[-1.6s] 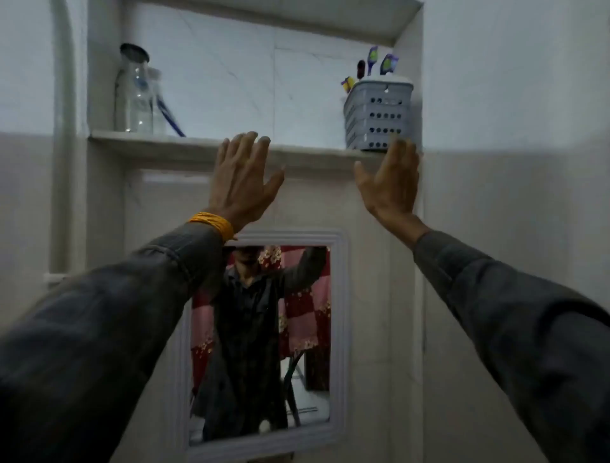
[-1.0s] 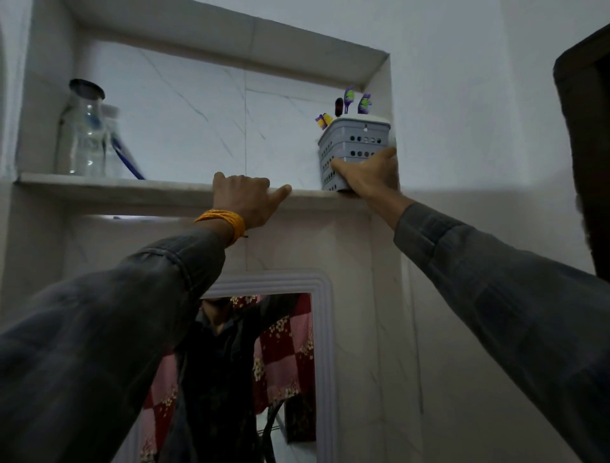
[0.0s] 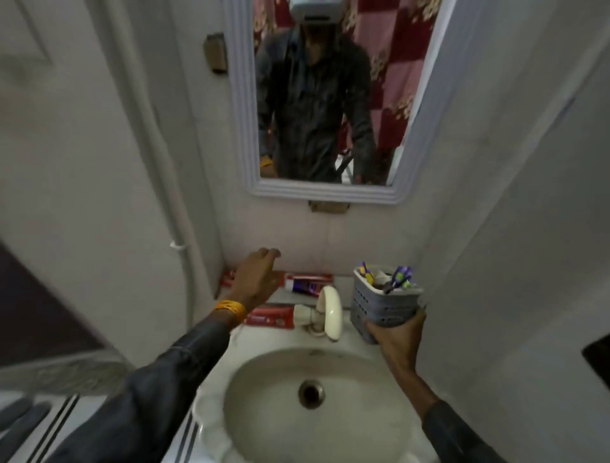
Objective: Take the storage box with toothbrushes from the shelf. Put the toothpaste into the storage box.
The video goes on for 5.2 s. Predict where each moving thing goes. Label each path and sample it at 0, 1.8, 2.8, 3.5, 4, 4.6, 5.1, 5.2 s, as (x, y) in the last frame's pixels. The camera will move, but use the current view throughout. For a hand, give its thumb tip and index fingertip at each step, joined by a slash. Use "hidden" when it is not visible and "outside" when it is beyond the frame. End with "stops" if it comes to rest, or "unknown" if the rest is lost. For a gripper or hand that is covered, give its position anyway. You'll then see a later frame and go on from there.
gray perforated storage box with toothbrushes: (384, 304) (377, 316) stops
red and purple toothpaste tube with white cap: (307, 286) (307, 286) (307, 286) (322, 247) (362, 267) (355, 294) stops
left hand: (278, 274)/(277, 256) (374, 279)/(369, 273) (308, 282)/(307, 279) (331, 259)/(323, 245) (367, 288)/(366, 271) (342, 272)/(346, 271) (275, 273)/(269, 269) (277, 275)/(272, 273)
right hand: (357, 325)/(403, 309) (349, 342)/(378, 311) (348, 347)/(382, 324) (346, 341)/(384, 322) (348, 339)/(375, 310) (344, 341)/(379, 314) (347, 351)/(379, 316) (347, 353)/(377, 317)

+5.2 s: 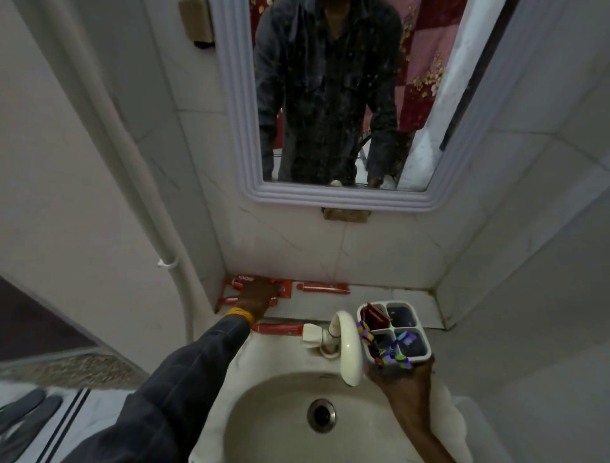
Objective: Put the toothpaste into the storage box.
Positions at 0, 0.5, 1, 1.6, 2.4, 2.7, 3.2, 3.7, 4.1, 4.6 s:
slim red toothpaste tube: (245, 302) (321, 269) (360, 295) (400, 322) (398, 322) (400, 323) (402, 324) hidden hidden hidden
flat red Closeup toothpaste tube: (260, 285) (260, 285) (260, 285) (260, 285) (314, 256) (340, 242) (413, 284) (409, 296) (405, 315) (403, 317)
left hand: (284, 288)/(279, 284) (321, 250)/(320, 248) (399, 304)/(396, 306) (331, 272)/(332, 271) (290, 288)/(284, 279) (335, 237)/(347, 225) (400, 279)/(403, 273) (405, 283)/(401, 279) (394, 309)/(396, 302) (282, 333)/(281, 324)
right hand: (364, 379)/(399, 340) (360, 374)/(394, 342) (362, 370)/(397, 332) (365, 375)/(401, 345) (361, 374)/(394, 342) (360, 371)/(395, 341) (361, 373)/(389, 332) (371, 369)/(393, 334) (363, 374)/(402, 338) (361, 368)/(393, 349)

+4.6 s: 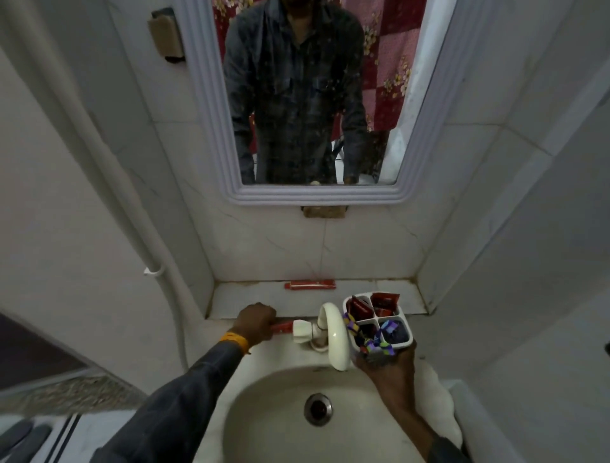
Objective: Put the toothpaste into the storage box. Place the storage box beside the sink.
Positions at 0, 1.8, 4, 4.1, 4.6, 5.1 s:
gray perforated storage box with toothbrushes: (377, 327) (377, 328) (380, 332) (380, 334) (377, 330) (401, 305)
red and purple toothpaste tube with white cap: (359, 307) (359, 310) hidden hidden (361, 311) (387, 279)
flat red Closeup toothpaste tube: (385, 304) (384, 307) hidden hidden (388, 309) (413, 276)
large red Colgate toothpaste tube: (274, 328) (391, 328) (403, 336) (402, 337) (402, 336) (438, 301)
slim red toothpaste tube: (311, 284) (317, 282) (399, 317) (399, 330) hidden hidden
left hand: (273, 331)/(271, 324) (303, 290)/(305, 285) (392, 319)/(389, 310) (398, 321)/(395, 312) (375, 287)/(376, 286) (356, 264)/(350, 248)
right hand: (350, 356)/(380, 336) (351, 367)/(383, 330) (351, 357)/(382, 327) (347, 354)/(384, 328) (347, 359)/(398, 333) (377, 325)/(420, 309)

